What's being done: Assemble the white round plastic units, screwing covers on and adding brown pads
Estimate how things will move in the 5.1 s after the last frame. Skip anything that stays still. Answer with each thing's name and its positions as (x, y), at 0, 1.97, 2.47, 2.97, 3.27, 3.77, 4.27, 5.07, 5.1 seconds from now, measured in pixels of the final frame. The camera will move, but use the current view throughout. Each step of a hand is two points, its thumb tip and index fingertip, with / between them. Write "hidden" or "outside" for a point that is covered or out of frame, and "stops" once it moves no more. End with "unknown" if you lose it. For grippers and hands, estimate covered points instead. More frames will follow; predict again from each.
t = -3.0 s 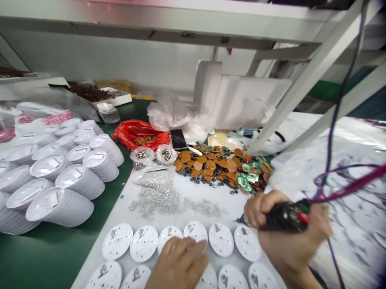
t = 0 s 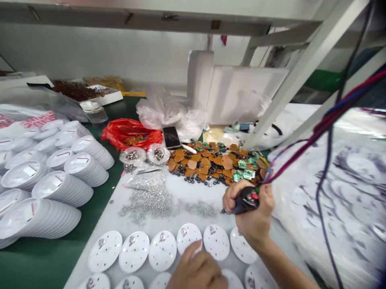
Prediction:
black electric screwdriver: (245, 201) outside (289, 274) (241, 193) (269, 211) (304, 240) outside outside outside
white round unit with cover: (259, 279) (259, 279) (259, 279) (259, 279) (259, 279) (259, 279) (259, 279) outside outside
right hand: (269, 183)/(236, 200) outside (330, 262)/(252, 267) (267, 176)/(232, 190) (323, 190)/(253, 209) (364, 209)/(288, 245) outside (385, 277)/outside (378, 276)/outside

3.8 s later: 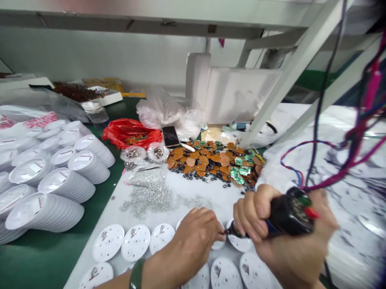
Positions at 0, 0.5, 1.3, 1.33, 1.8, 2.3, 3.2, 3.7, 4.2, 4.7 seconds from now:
black electric screwdriver: (283, 217) outside (323, 269) (323, 270) (330, 244) (217, 167) (265, 194) (300, 220) (318, 238) (334, 245)
white round unit with cover: (255, 271) (255, 271) (260, 278) (261, 279) (259, 273) (258, 273) stops
left hand: (223, 233)/(220, 238) (267, 285)/(263, 280) (267, 286)/(263, 286) (267, 286)/(263, 286) (259, 276)/(258, 283) (230, 254)/(228, 257) (213, 212)/(214, 216) (224, 233)/(221, 232) (229, 239)/(230, 245) (236, 246)/(233, 250)
right hand: (331, 188)/(270, 221) outside (356, 250)/(296, 267) (350, 249)/(294, 267) outside/(305, 244) (232, 153)/(212, 166) (307, 171)/(251, 196) (365, 196)/(287, 224) outside/(300, 244) outside/(319, 254)

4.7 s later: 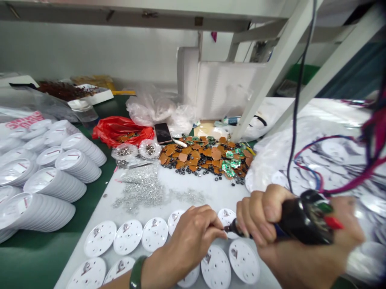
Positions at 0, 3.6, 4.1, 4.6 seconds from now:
black electric screwdriver: (299, 221) (193, 176) stops
white round unit with cover: (228, 222) (231, 223) (244, 260) (212, 239)
white round unit with cover: hidden (207, 225) (219, 269) (167, 240)
left hand: (223, 233)/(220, 236) (205, 236)/(214, 214) (218, 275)/(223, 245) (168, 258)/(179, 216)
right hand: (362, 192)/(284, 228) (227, 226)/(220, 209) (251, 274)/(235, 247) (211, 244)/(205, 218)

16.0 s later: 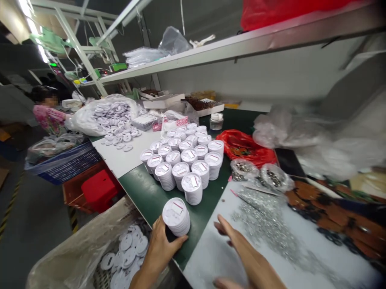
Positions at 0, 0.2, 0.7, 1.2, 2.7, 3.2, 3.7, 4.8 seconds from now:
stack of white round housings: (176, 216) (188, 219) (192, 218) (203, 215) (273, 268) outside outside hidden
white round housing: hidden hidden hidden hidden (247, 262) (247, 262) (254, 267) (260, 264)
white round housing: hidden hidden hidden hidden hidden hidden outside (299, 286)
left hand: (182, 233)/(173, 215) (191, 239)/(183, 214) (188, 239)/(190, 215) (191, 237)/(188, 206) (221, 262)/(217, 220) (222, 252)/(220, 219) outside/(283, 260) outside
right hand: (216, 274)/(216, 215) (202, 247)/(205, 196) (197, 236)/(199, 193) (205, 232)/(211, 195) (268, 275)/(282, 236) outside/(303, 259) outside unknown

